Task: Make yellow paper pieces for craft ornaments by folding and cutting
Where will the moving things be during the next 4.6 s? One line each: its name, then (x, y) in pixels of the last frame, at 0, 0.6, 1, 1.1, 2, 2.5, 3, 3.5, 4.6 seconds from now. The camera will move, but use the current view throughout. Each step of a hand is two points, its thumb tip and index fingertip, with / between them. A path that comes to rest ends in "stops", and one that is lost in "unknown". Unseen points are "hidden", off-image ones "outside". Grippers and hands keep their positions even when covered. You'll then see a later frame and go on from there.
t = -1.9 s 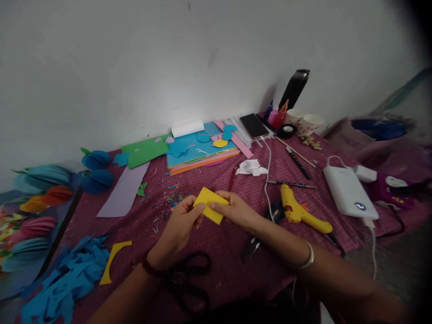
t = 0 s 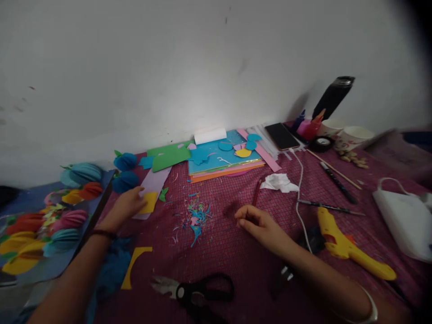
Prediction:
stack of colored paper sheets: (223, 157) (223, 151) (222, 151) (223, 147) (221, 147) (221, 148) (222, 149) (222, 151) (222, 144)
left hand: (149, 196)/(148, 189) (215, 168)/(213, 164) (215, 161)/(215, 164) (215, 157)/(214, 161) (213, 149)/(211, 151) (211, 154)/(214, 153) (218, 164)/(214, 162) (212, 157)/(209, 161) (213, 157)/(213, 157)
right hand: (238, 222)/(237, 220) (245, 234)/(235, 235) (257, 208)/(251, 213) (251, 193)/(242, 196) (237, 166)/(231, 165) (231, 161)/(227, 161) (235, 169)/(229, 168) (238, 166)/(235, 164) (231, 158)/(232, 159)

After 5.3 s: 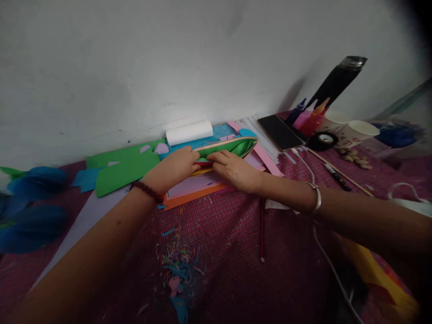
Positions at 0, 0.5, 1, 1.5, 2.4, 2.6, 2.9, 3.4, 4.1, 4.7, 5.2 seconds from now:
stack of colored paper sheets: (206, 147) (213, 148) (220, 142) (218, 145) (227, 181) stops
large yellow paper sheet: (201, 171) (209, 175) (221, 165) (221, 186) hidden outside outside outside outside outside hidden
large yellow paper sheet: hidden hidden hidden hidden hidden hidden hidden hidden hidden outside (206, 303)
left hand: (201, 167)/(196, 165) (197, 165)/(196, 167) (203, 160)/(196, 169) (200, 163)/(197, 169) outside outside outside outside outside outside outside
right hand: (213, 171)/(210, 172) (227, 176)/(220, 178) (192, 191)/(193, 190) (236, 195)/(240, 197) unknown

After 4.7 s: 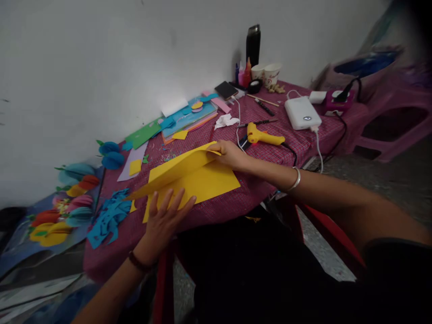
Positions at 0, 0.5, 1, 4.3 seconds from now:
large yellow paper sheet: (175, 169) (177, 95) hidden hidden
large yellow paper sheet: (199, 186) (179, 158) (179, 109) (177, 134)
left hand: (176, 211)/(193, 198) (165, 169)/(169, 162) (167, 125)/(165, 117) (200, 141)/(206, 138)
right hand: (209, 155)/(208, 161) (230, 50)/(225, 60) unknown

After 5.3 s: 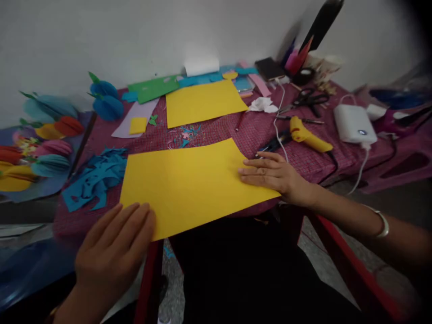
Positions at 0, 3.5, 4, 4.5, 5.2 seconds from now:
large yellow paper sheet: (192, 186) (200, 174) (188, 170) (191, 169) (188, 166)
left hand: (146, 231)/(158, 217) (138, 183)/(140, 189) (145, 174)/(149, 161) (158, 187)/(183, 181) (191, 210)/(209, 181)

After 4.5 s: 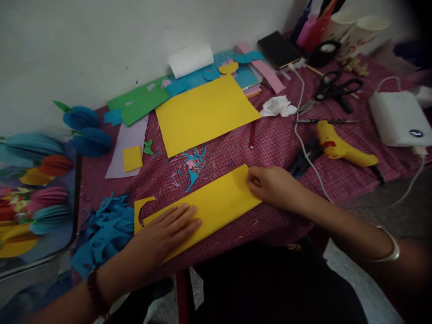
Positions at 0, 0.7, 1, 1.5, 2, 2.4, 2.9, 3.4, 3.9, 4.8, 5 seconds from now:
large yellow paper sheet: (206, 210) (201, 205) (204, 208) (208, 197) (199, 208) (202, 208) (199, 210) (202, 207) (212, 208) (214, 198) (213, 195)
blue and black utility knife: (304, 160) (304, 160) (304, 160) (304, 160) (304, 160) (304, 160) (287, 178) (384, 113) (288, 188) (287, 193) (292, 198)
left hand: (174, 238)/(201, 225) (218, 262)/(230, 222) (214, 273)/(211, 223) (252, 226)/(248, 187) (239, 212)/(246, 191) (237, 203)/(235, 172) (230, 193)/(242, 191) (234, 196)/(249, 191) (236, 198)/(249, 192) (255, 197)/(268, 177) (252, 193)/(267, 176)
right hand: (253, 182)/(252, 185) (251, 180)/(252, 184) (252, 182)/(252, 185) (255, 179)/(249, 180) (258, 191)/(246, 182) (262, 199)/(248, 192) (300, 172)/(287, 168) (372, 153)/(358, 119) (305, 194)/(297, 184) (297, 196)/(283, 186) (304, 201)/(289, 190)

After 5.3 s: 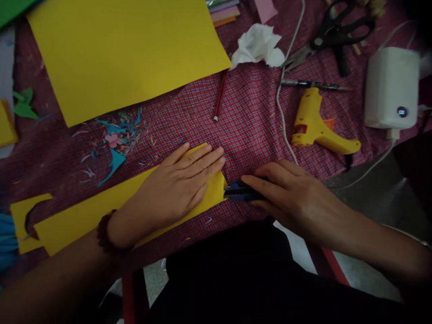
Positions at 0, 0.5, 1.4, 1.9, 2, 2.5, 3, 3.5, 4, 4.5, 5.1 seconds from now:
large yellow paper sheet: (128, 202) (125, 209) (134, 213) (133, 212) (132, 214) (132, 216) (138, 214) (135, 222) (138, 217) (135, 219) (135, 220)
blue and black utility knife: (243, 191) (249, 200) (245, 205) (234, 208) (233, 215) (220, 217) (214, 221) (206, 235) (182, 240) (172, 247) (178, 245)
left hand: (205, 184)/(228, 164) (197, 188)/(219, 169) (166, 224)/(183, 199) (165, 222)/(184, 199) (165, 223)/(184, 199) (160, 225)/(179, 198) (123, 238)/(138, 213) (120, 236)/(139, 213) (116, 236)/(139, 212) (113, 239)/(139, 215) (95, 249)/(117, 219)
right hand: (254, 200)/(242, 182) (260, 206)/(248, 189) (256, 218)/(249, 197) (243, 223)/(236, 203) (243, 225)/(236, 205) (231, 230)/(224, 211) (223, 233)/(216, 216) (214, 245)/(207, 228) (194, 253)/(187, 240) (177, 258)/(170, 245) (192, 257)/(172, 244)

